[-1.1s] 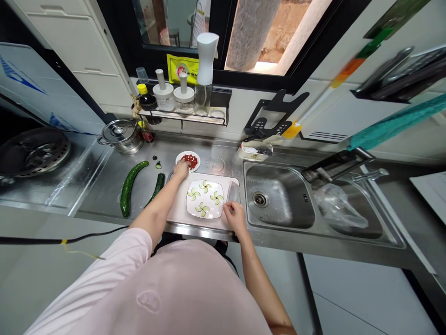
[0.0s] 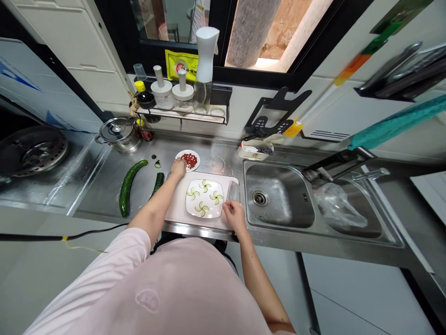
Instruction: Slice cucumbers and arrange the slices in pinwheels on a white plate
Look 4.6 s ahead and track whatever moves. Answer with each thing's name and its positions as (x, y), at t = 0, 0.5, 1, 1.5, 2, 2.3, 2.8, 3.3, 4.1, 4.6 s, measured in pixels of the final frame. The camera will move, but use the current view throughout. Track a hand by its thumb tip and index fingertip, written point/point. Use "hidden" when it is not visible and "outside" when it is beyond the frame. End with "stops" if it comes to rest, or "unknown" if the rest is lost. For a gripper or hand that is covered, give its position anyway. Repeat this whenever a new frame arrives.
small red chili slice: hidden (187, 166) (191, 168) (198, 176) (203, 185) (203, 188) (206, 198) (202, 208) stops
left hand: (185, 165)/(186, 166) (190, 163)/(186, 163) (192, 167)/(192, 164) (199, 179)/(199, 173) (201, 188)/(203, 182) (202, 190)/(204, 183) (198, 196)/(200, 191) (196, 206)/(198, 204) (198, 211)/(201, 210) (197, 211)/(201, 210)
right hand: (225, 204)/(225, 207) (222, 204)/(222, 206) (220, 202)/(219, 205) (211, 189)/(211, 190) (206, 188)/(205, 189) (206, 191)/(204, 192) (208, 198)/(207, 200) (205, 207)/(205, 209) stops

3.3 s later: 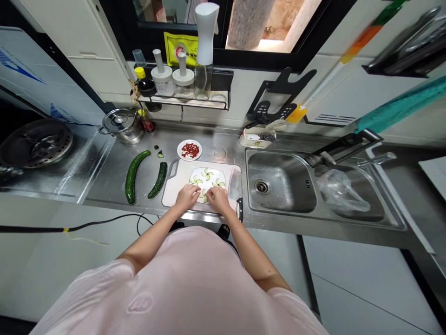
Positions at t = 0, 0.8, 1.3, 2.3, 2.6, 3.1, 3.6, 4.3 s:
left hand: (199, 193)/(201, 191) (202, 197)/(204, 196) (201, 198)/(204, 197) (201, 197)/(205, 197) (199, 197)/(204, 196) (199, 196)/(204, 196) (195, 190)/(201, 188) (186, 161)/(186, 159)
right hand: (208, 194)/(208, 196) (207, 195)/(207, 197) (207, 195)/(208, 196) (208, 194)/(208, 195) (208, 193)/(209, 195) (209, 193)/(210, 195) (213, 194)/(213, 195) (217, 193)/(217, 196)

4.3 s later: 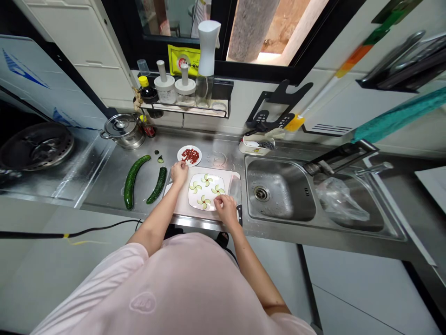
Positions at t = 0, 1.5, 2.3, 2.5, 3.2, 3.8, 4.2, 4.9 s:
small red chili slice: hidden hidden hidden (191, 157) (198, 166) (201, 171) (200, 172) (201, 175)
right hand: (217, 200)/(216, 202) (219, 200)/(220, 202) (217, 200)/(217, 202) (216, 199)/(216, 202) (209, 173)/(207, 174) (204, 174)/(202, 175) stops

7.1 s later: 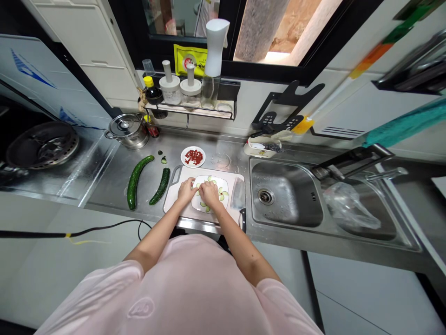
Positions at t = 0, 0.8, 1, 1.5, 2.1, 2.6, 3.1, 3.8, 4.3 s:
left hand: (197, 188)/(195, 180) (196, 188)/(195, 180) (196, 188)/(195, 180) (197, 188)/(195, 180) (196, 187)/(193, 180) (192, 193)/(189, 187) (192, 198)/(190, 192) (195, 201)/(194, 196) (195, 202)/(193, 195)
right hand: (200, 188)/(201, 190) (201, 188)/(202, 189) (202, 188)/(202, 189) (202, 188)/(202, 189) (206, 188)/(206, 189) (232, 203)/(230, 202) (227, 206)/(228, 201) (226, 206)/(226, 201) unknown

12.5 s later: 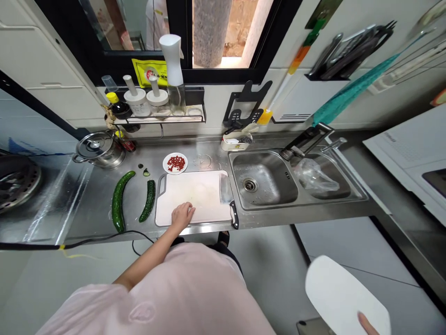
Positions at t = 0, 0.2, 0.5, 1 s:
white rounded-square plate: hidden hidden (293, 231) (233, 182)
left hand: (193, 208)/(191, 208) (193, 208)/(192, 208) (194, 208)/(192, 208) (203, 191)/(203, 193)

